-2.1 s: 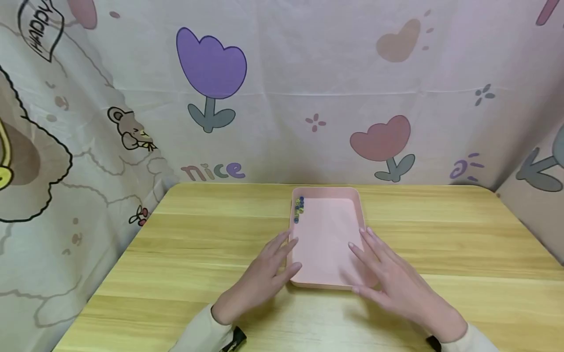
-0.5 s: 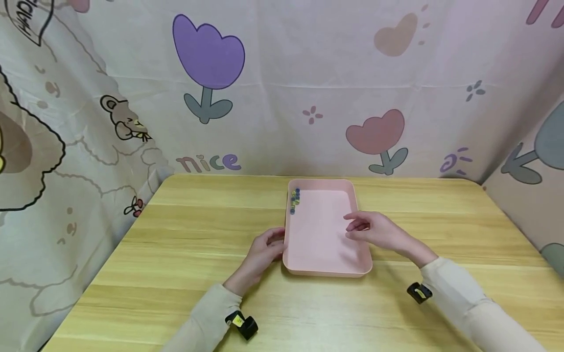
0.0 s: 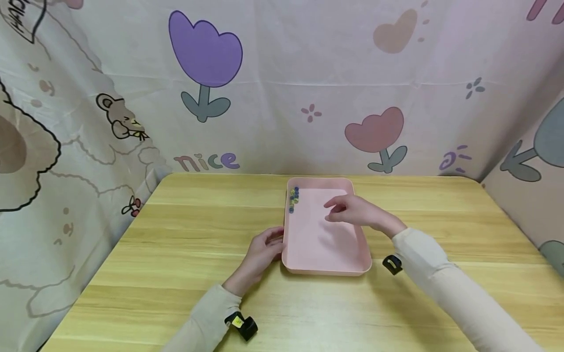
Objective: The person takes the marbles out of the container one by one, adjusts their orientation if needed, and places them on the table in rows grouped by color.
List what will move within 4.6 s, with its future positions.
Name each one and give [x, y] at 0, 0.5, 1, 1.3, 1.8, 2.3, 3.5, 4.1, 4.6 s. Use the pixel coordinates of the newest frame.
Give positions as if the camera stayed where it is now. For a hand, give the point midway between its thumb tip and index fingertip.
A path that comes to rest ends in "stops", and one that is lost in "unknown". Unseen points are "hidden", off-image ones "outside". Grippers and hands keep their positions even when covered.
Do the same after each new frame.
blue glass marble: [291, 210] [291, 210] [291, 210] [291, 210] [291, 212] [292, 212] [293, 208] [300, 202] [298, 195]
right hand: [322, 215] [304, 200] [295, 206] [289, 209] [288, 215] [287, 216] [291, 211] [297, 205] [295, 197]

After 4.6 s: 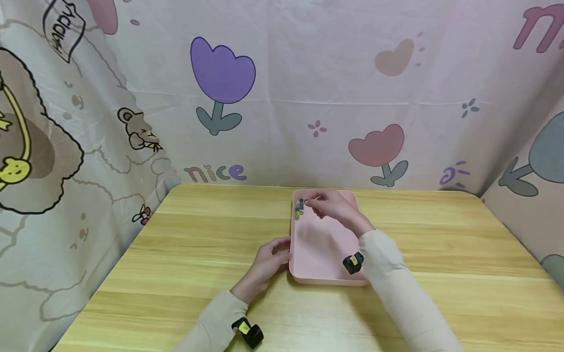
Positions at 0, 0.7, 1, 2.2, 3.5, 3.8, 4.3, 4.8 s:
blue glass marble: [305, 202] [311, 213] [317, 217] [308, 244] [293, 297] stops
right hand: [301, 205] [308, 216] [314, 221] [304, 249] [287, 302] [285, 302] stops

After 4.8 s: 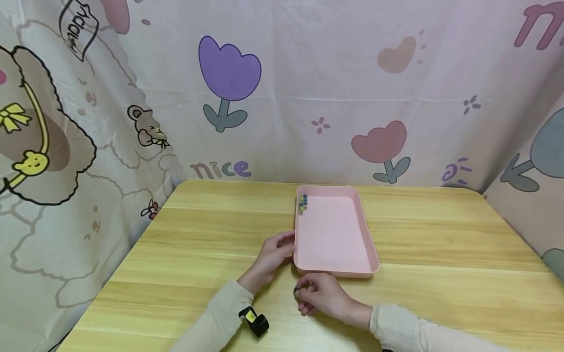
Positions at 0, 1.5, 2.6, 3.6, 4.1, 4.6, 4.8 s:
right hand: [289, 296] [288, 295] [295, 292] [308, 284] [316, 242] [322, 215] [318, 204]

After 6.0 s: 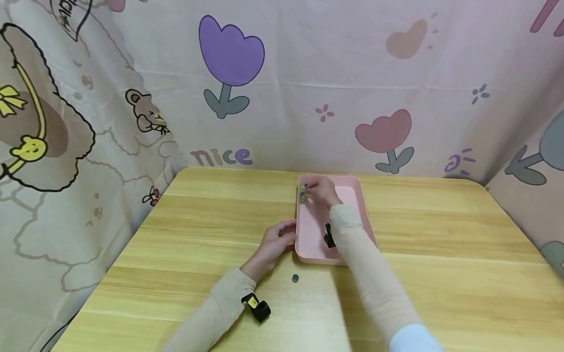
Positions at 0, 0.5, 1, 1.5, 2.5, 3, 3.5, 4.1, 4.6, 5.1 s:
blue glass marble: [302, 191] [303, 191] [302, 193] [303, 191] [313, 179] [320, 189] [324, 207] [326, 219] [321, 229] [321, 236]
right hand: [301, 191] [299, 194] [297, 196] [298, 192] [308, 179] [315, 191] [320, 210] [321, 223] [316, 233] [315, 240]

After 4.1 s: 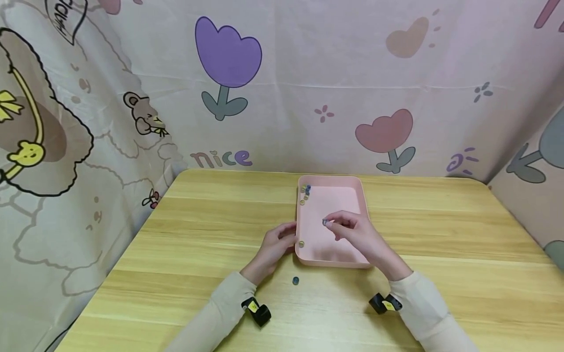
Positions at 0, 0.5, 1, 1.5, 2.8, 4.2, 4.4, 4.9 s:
blue glass marble: [325, 222] [320, 232] [319, 239] [320, 257] [310, 278] stops
right hand: [320, 225] [316, 235] [315, 243] [315, 263] [305, 283] stops

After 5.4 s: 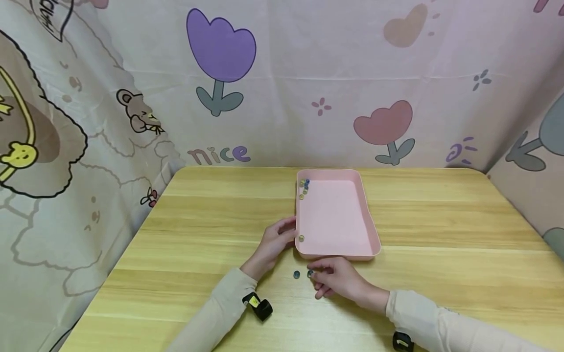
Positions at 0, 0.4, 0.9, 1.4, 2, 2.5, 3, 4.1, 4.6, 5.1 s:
right hand: [304, 275] [312, 273] [324, 264] [329, 232] [327, 208] [323, 189] [319, 183] [305, 184] [301, 188] [303, 189]

